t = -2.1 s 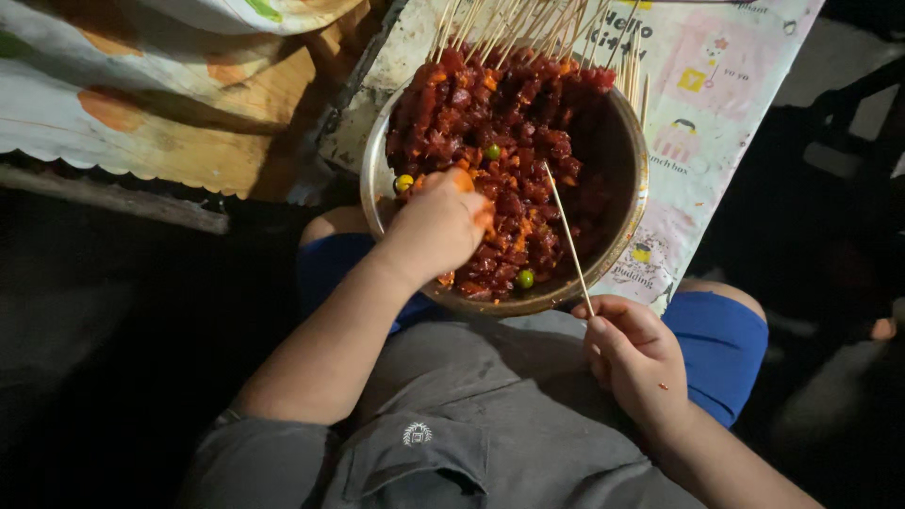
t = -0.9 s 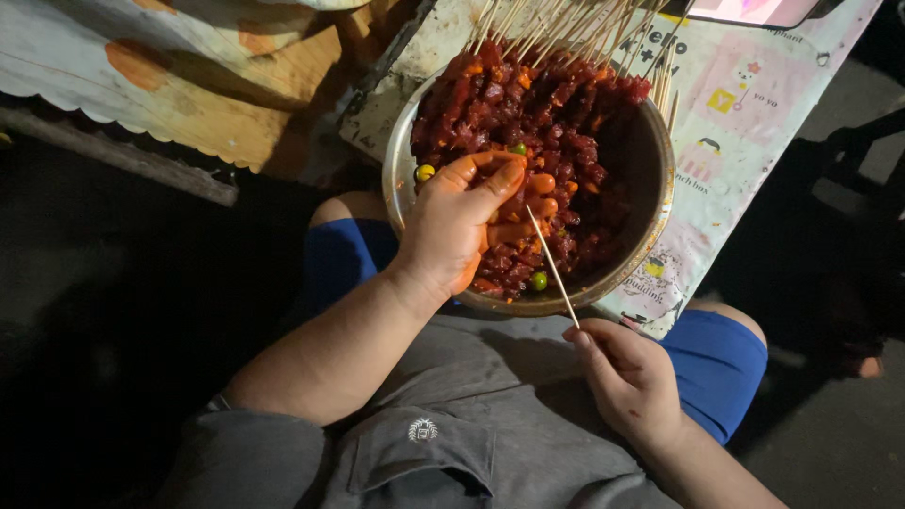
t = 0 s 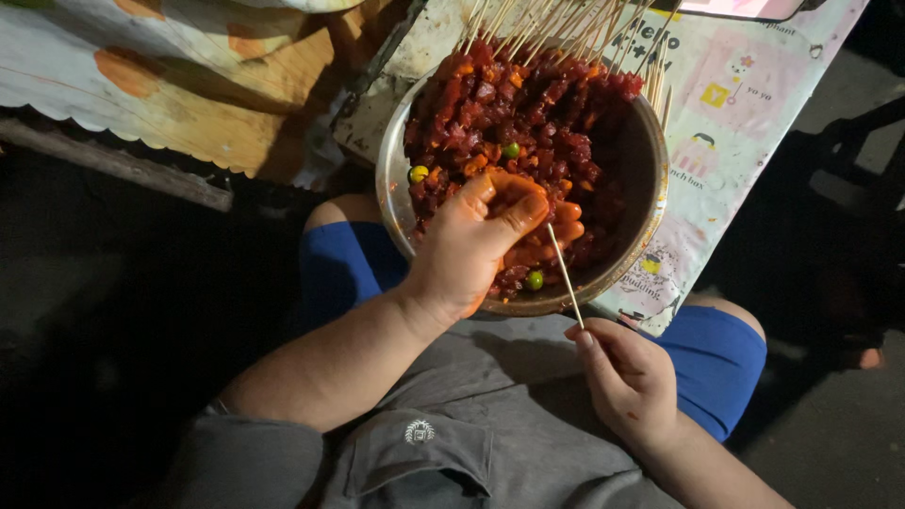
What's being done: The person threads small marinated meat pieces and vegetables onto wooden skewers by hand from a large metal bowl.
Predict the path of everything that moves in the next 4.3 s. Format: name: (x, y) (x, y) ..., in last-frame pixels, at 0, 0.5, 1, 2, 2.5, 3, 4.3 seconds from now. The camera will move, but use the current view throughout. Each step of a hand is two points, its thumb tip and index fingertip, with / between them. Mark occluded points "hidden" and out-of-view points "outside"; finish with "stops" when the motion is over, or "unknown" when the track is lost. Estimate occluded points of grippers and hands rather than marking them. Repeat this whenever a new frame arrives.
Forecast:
wooden skewer: (563, 266) (565, 269) (559, 275) (566, 248) (591, 247) (581, 252) (578, 250)
red marinated meat chunk: (542, 212) (550, 221) (545, 241) (571, 250) (589, 247) (578, 252) (575, 252)
left hand: (532, 197)/(543, 196) (528, 184)/(548, 182) (536, 211)/(546, 204) (559, 254)/(569, 197) (476, 194)/(465, 158) (462, 238)/(461, 230) (469, 246)/(457, 229)
right hand: (584, 340)/(571, 336) (584, 341)/(574, 338) (586, 346)/(577, 342) (588, 333)/(573, 327) (607, 334)/(595, 328) stops

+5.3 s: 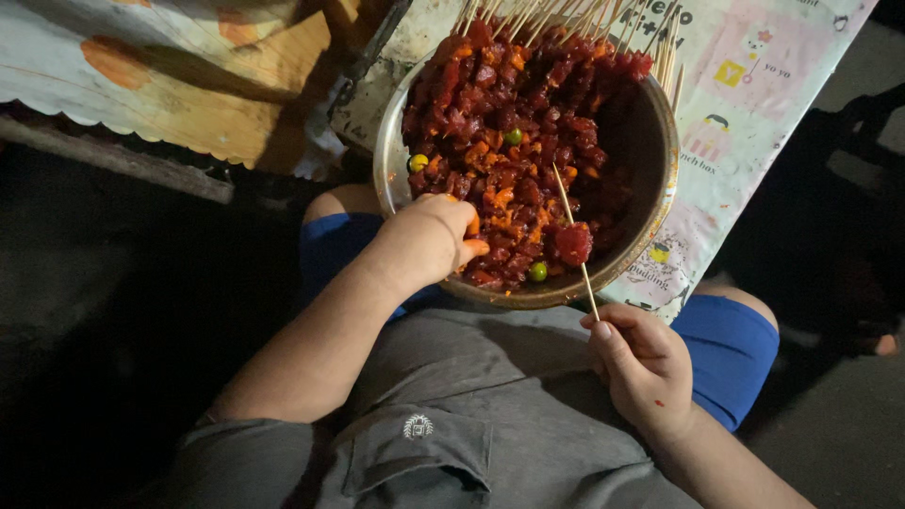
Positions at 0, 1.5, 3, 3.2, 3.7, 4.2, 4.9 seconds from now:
wooden skewer: (575, 243) (584, 238) (560, 244) (556, 245) (539, 254) (543, 256) (551, 253)
red marinated meat chunk: (573, 245) (581, 239) (558, 244) (554, 246) (537, 257) (541, 261) (551, 261)
red marinated meat chunk: hidden (470, 181) (474, 181) (481, 188) (485, 186) (495, 197) (533, 237)
left hand: (485, 245)/(468, 229) (479, 174)/(490, 155) (474, 165)/(503, 176) (474, 156)/(503, 158) (475, 157)/(509, 169) (482, 171)/(519, 180) (525, 215)/(562, 220)
right hand: (601, 327)/(588, 322) (605, 326)/(592, 320) (590, 329)/(580, 320) (588, 329)/(576, 323) (579, 334)/(571, 328) stops

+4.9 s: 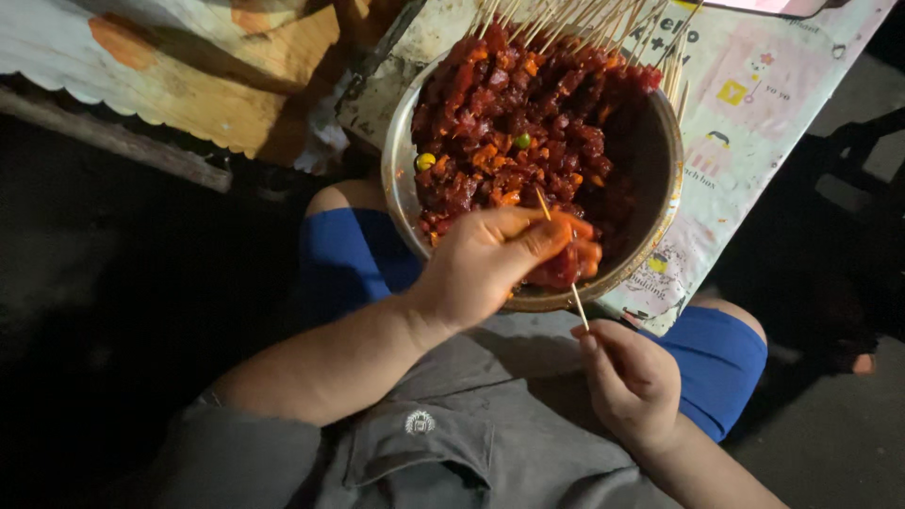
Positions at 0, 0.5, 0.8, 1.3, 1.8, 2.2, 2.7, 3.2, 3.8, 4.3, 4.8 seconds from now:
wooden skewer: (563, 260) (566, 249) (594, 235) (585, 237) (583, 241) (565, 249) (580, 244) (577, 247) (567, 250) (548, 262) (559, 256)
red marinated meat chunk: (561, 269) (566, 258) (594, 238) (585, 240) (581, 245) (567, 250) (579, 247) (576, 250) (566, 253) (547, 263) (559, 263)
red marinated meat chunk: (556, 243) (560, 221) (587, 204) (579, 208) (577, 213) (558, 221) (573, 215) (570, 220) (559, 222) (536, 238) (549, 238)
red marinated meat chunk: hidden hidden hidden hidden hidden hidden hidden (512, 214) (500, 170) (511, 179) (529, 194)
left hand: (552, 221)/(584, 228) (568, 232)/(586, 224) (543, 210)/(546, 190) (531, 261)/(521, 251) (494, 162)/(513, 156) (511, 174)/(518, 157) (528, 276)/(519, 260) (528, 212)/(528, 208) (498, 160)/(516, 161) (497, 155)/(524, 156) (521, 178)/(547, 176)
right hand: (586, 338)/(584, 331) (591, 331)/(586, 322) (609, 324)/(601, 315) (603, 326)/(595, 317) (600, 331)/(592, 320) (593, 333)/(585, 324) (600, 332)/(594, 321) (600, 334)/(592, 323) (592, 336)/(585, 325) (579, 340)/(576, 333) (585, 336)/(582, 327)

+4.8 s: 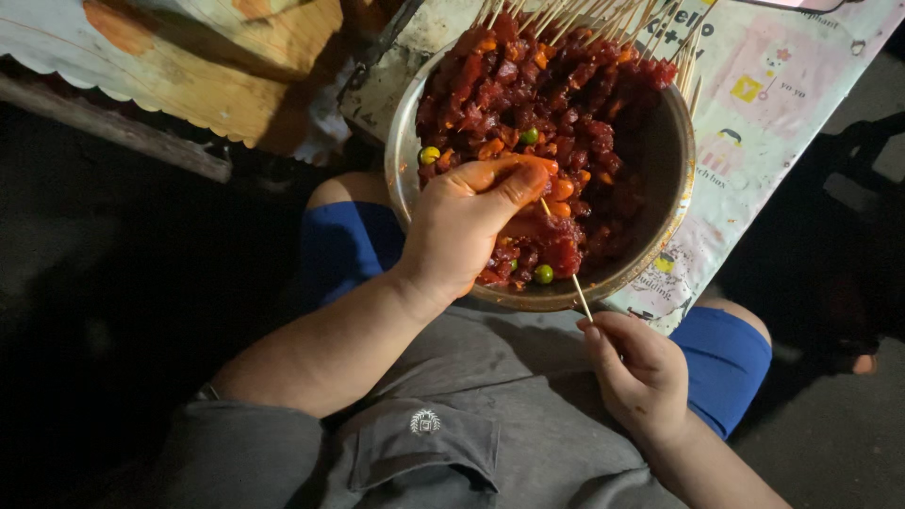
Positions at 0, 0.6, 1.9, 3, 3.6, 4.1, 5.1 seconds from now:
wooden skewer: (564, 252) (564, 256) (580, 239) (573, 238) (590, 234) (585, 235) (552, 247)
red marinated meat chunk: (564, 259) (564, 264) (574, 203) (578, 266) (591, 266) (588, 265) (564, 277)
red marinated meat chunk: (554, 233) (554, 240) (570, 182) (574, 241) (589, 238) (585, 238) (555, 252)
red marinated meat chunk: (536, 188) (548, 213) (566, 162) (569, 216) (585, 213) (580, 213) (541, 229)
red marinated meat chunk: hidden hidden hidden hidden hidden (484, 195) (506, 158)
left hand: (529, 172)/(554, 170) (544, 196)/(563, 196) (591, 251)/(613, 263) (541, 203)/(553, 180) (491, 250)/(498, 239) (507, 208)/(503, 193) (498, 153)/(521, 137)

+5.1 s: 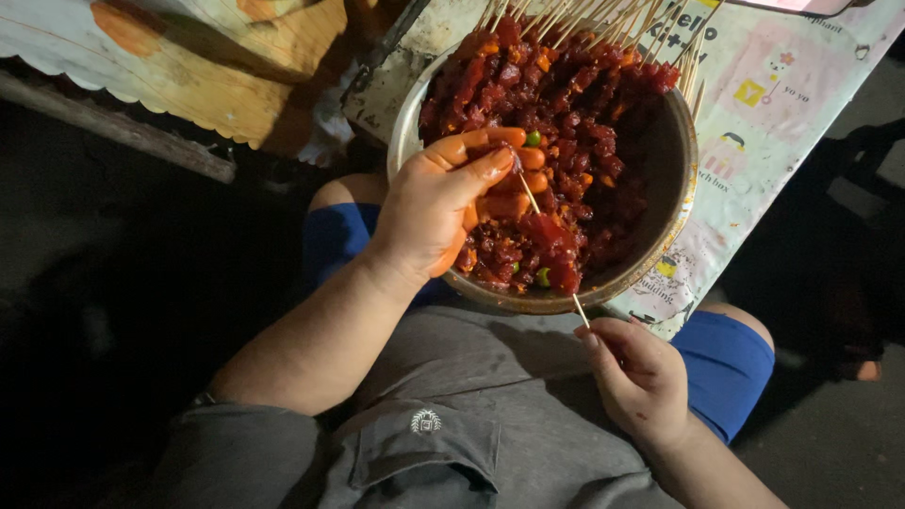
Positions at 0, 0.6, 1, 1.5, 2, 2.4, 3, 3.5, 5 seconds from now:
wooden skewer: (553, 249) (554, 255) (553, 256) (557, 256) (556, 261) (566, 251) (568, 247) (586, 238) (471, 40)
red marinated meat chunk: (564, 279) (566, 283) (566, 286) (570, 290) (569, 296) (575, 281) (583, 288) (591, 274) hidden
red marinated meat chunk: (556, 253) (557, 260) (558, 262) (564, 269) (562, 275) (569, 266) (579, 255) (587, 245) hidden
red marinated meat chunk: (542, 230) (546, 239) (546, 243) (554, 252) (553, 258) (562, 246) (573, 230) (582, 216) hidden
red marinated meat chunk: (506, 160) (518, 186) (520, 193) (537, 217) (536, 230) (545, 198) (548, 188) (572, 172) hidden
left hand: (498, 155)/(521, 139) (513, 171)/(528, 162) (511, 177)/(529, 171) (531, 204)/(541, 196) (534, 218)/(541, 204) (567, 252)/(577, 231) (588, 274)/(596, 230) (562, 246)/(553, 154) (463, 169)/(451, 121)
right hand: (590, 339)/(584, 332) (589, 340)/(586, 333) (590, 341)/(587, 334) (591, 341)/(589, 333) (592, 346)/(592, 338) (595, 339)/(590, 332) (596, 336)/(593, 327) (609, 333)/(595, 329) (661, 334)/(647, 305)

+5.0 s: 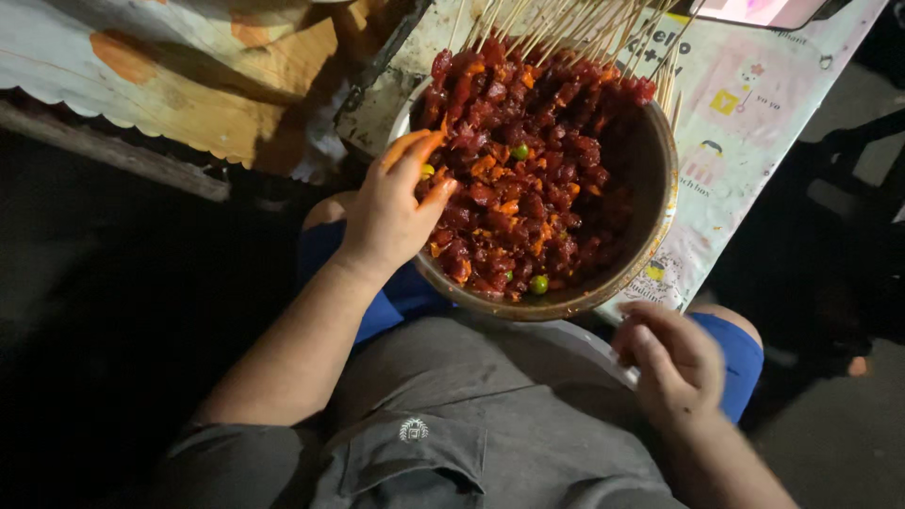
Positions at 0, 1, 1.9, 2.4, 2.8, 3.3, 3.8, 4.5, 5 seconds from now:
bunch of meat skewers: (542, 75) (542, 75) (540, 70) (547, 74) (591, 80) (634, 64) (658, 77) (661, 67) (664, 83)
pile of marinated meat and vegetables: (515, 219) (515, 219) (515, 219) (515, 219) (515, 219) (526, 212) (526, 211) (529, 233) (518, 212)
left hand: (444, 184)/(430, 139) (473, 142)/(458, 57) (479, 153)/(466, 56) (413, 144)/(386, 89) (436, 158)/(435, 136) (475, 170)/(507, 119) (522, 250)/(567, 202) (579, 192)/(586, 154) (539, 247)/(557, 195)
right hand: (642, 337)/(628, 310) (575, 14)/(482, 20) (570, 20)/(536, 13) outside outside (758, 35)/(767, 33) (763, 49)/(771, 48) (797, 50)/(805, 49) (788, 52)/(796, 51)

